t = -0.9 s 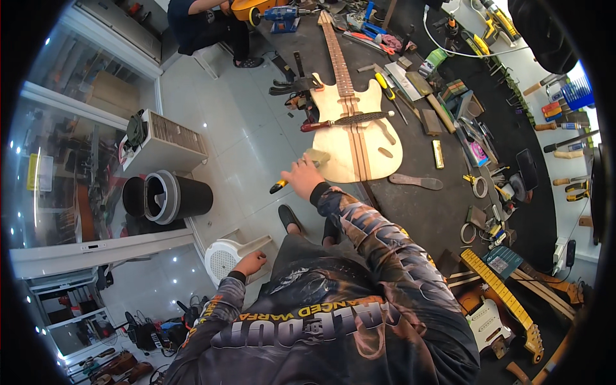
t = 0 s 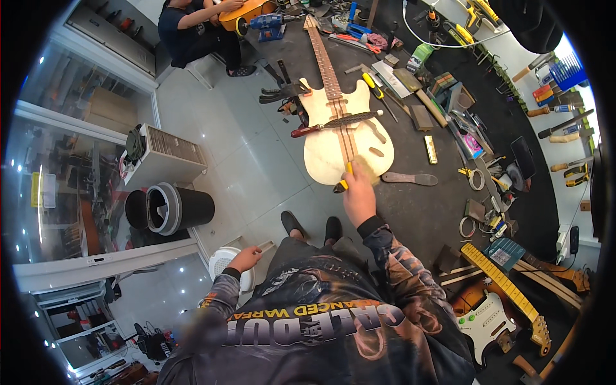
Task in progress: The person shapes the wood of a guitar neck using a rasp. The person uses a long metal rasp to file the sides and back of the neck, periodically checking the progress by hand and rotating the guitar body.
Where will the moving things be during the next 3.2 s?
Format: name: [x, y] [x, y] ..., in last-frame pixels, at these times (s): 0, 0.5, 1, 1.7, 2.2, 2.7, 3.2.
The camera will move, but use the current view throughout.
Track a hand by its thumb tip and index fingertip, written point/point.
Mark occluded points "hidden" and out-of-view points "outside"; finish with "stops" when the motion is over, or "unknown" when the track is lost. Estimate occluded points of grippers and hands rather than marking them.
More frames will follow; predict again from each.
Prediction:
yellow-handled paintbrush: [354, 175] [311, 179] [298, 152] [426, 208] [441, 209] stops
left hand: [261, 255]/[260, 251] [260, 266]/[260, 263] [260, 253]/[260, 250] [256, 259]/[256, 257] [271, 248]/[271, 244] [256, 267]/[256, 265] [265, 269]/[264, 267]
right hand: [347, 189]/[345, 178] [306, 183]/[301, 176] [291, 160]/[290, 151] [425, 193]/[434, 191] [398, 201]/[400, 187] [322, 187]/[325, 161] [335, 192]/[325, 175]

